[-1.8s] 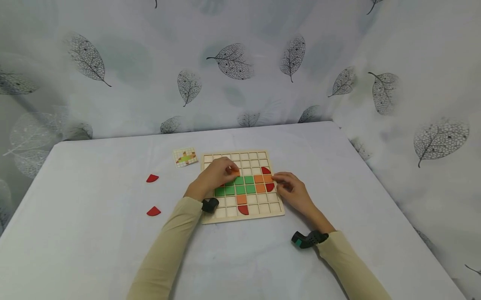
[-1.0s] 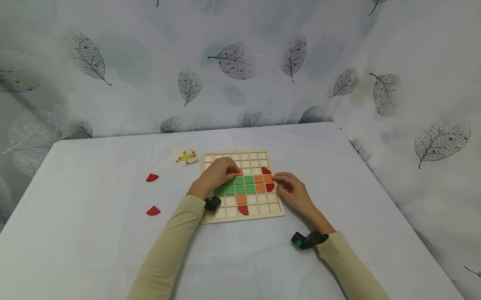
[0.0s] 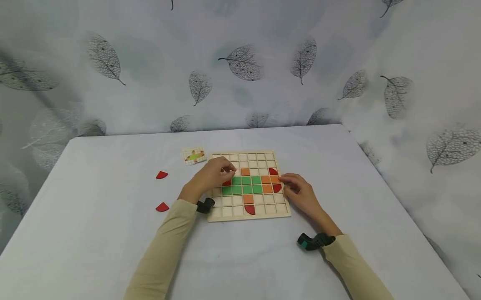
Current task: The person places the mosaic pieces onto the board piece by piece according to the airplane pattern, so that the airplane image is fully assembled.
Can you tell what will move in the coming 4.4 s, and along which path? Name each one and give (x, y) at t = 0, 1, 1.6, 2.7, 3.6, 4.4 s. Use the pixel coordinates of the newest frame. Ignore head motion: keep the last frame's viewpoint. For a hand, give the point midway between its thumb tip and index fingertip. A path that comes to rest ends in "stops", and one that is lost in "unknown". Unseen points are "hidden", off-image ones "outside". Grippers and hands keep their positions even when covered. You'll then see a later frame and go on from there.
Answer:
left hand: (237, 173) (208, 175) (197, 174) (168, 175) (170, 176) (176, 177)

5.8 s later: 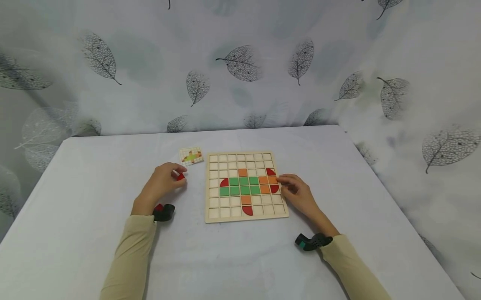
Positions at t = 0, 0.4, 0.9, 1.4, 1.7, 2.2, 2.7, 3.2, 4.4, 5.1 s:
red quarter-circle tile: (180, 176) (187, 171) (203, 167) (218, 166) (225, 166) (231, 164) (240, 161) (243, 164) stops
left hand: (187, 177) (193, 172) (209, 168) (225, 166) (232, 166) (238, 166) (247, 165) (250, 166) (243, 167) (229, 171)

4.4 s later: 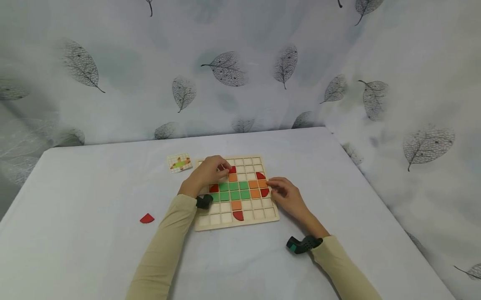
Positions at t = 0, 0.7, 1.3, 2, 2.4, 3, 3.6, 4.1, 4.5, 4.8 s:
red quarter-circle tile: (147, 218) (147, 218) (147, 218) (147, 218) (147, 218) (147, 218) (148, 217) (156, 215) (156, 211) (160, 210)
left hand: (232, 171) (218, 176) (204, 182) (183, 192) (175, 198) (164, 209) (152, 220) (158, 212) (163, 214) (164, 212)

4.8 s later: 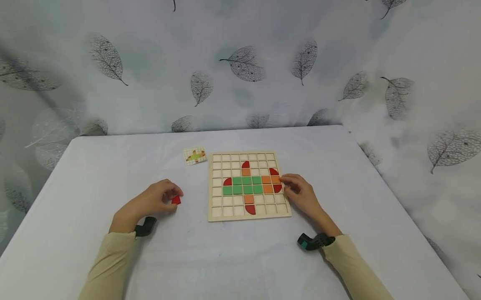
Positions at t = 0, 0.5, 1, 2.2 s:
red quarter-circle tile: (176, 200) (179, 198) (190, 193) (217, 191)
left hand: (180, 202) (184, 201) (194, 195) (221, 193)

